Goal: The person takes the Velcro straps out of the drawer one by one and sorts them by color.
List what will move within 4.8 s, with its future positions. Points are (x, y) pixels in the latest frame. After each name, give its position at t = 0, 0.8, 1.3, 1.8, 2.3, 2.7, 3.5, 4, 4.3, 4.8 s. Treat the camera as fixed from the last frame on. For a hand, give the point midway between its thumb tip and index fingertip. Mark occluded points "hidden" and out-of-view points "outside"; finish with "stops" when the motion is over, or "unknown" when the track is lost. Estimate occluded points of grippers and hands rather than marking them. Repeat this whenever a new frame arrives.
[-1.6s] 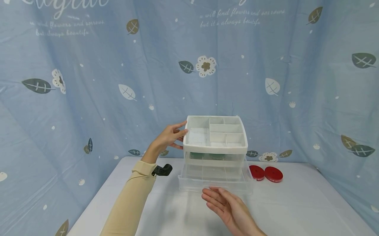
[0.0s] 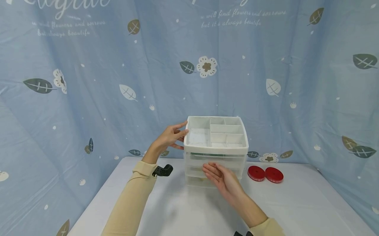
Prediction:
clear plastic drawer: (213, 173) (213, 173) (213, 173) (214, 173) (214, 173) (214, 173) (215, 176) (215, 183) (215, 186) (215, 188)
right hand: (212, 164) (211, 160) (209, 168) (211, 174) (216, 174) (217, 174) (219, 180) (221, 192) (223, 198) (222, 203)

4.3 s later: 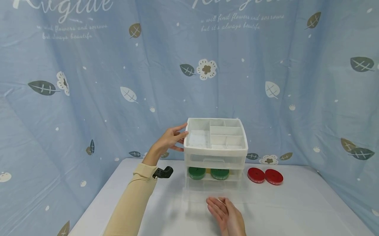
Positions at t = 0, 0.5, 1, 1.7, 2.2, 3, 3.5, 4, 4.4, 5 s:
green Velcro strap roll: (220, 173) (220, 173) (220, 173) (220, 173) (220, 173) (220, 173) (218, 176) (218, 176) (219, 180) (220, 182)
right hand: (223, 199) (221, 205) (219, 205) (206, 207) (214, 189) (213, 181) (211, 180) (210, 181) (211, 184) (212, 187)

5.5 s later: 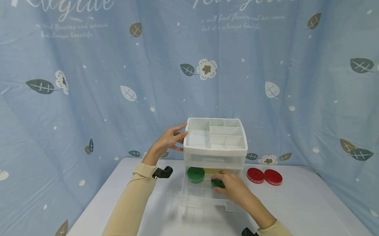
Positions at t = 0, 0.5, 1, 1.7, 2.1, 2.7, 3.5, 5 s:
green Velcro strap roll: (220, 182) (220, 182) (222, 179) (239, 176) (253, 176) (260, 184) (259, 189) (258, 190)
right hand: (212, 188) (211, 187) (214, 184) (231, 178) (244, 176) (255, 184) (254, 189) (252, 191)

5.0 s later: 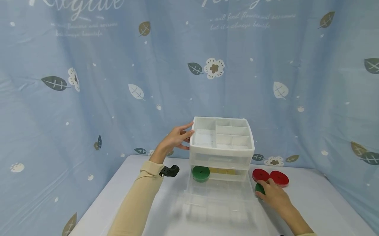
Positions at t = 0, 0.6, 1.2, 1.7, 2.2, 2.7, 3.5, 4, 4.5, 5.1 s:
green Velcro strap roll: (201, 173) (201, 173) (201, 173) (201, 173) (201, 173) (201, 173) (200, 174) (201, 179) (201, 181) (203, 182)
right hand: (258, 192) (256, 195) (244, 183) (227, 179) (216, 178) (202, 177) (192, 179) (194, 183) stops

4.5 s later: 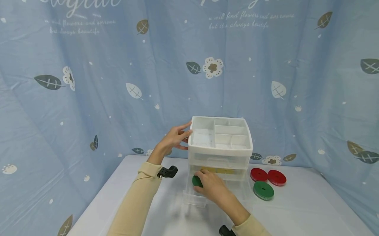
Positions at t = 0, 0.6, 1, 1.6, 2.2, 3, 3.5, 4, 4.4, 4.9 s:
green Velcro strap roll: (200, 181) (202, 183) (204, 183) (211, 180) (237, 180) (273, 186) (283, 191) stops
right hand: (192, 184) (193, 186) (195, 187) (202, 185) (226, 184) (263, 187) (276, 193) stops

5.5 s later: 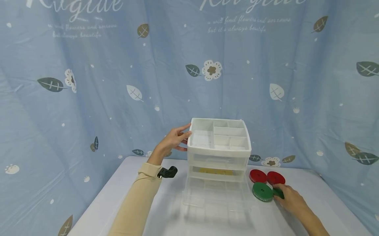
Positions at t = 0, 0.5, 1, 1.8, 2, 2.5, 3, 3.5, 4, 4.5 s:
right hand: (274, 195) (276, 197) (271, 204) (252, 221) (248, 226) (220, 224) (211, 212) (219, 208) (221, 206) (222, 205)

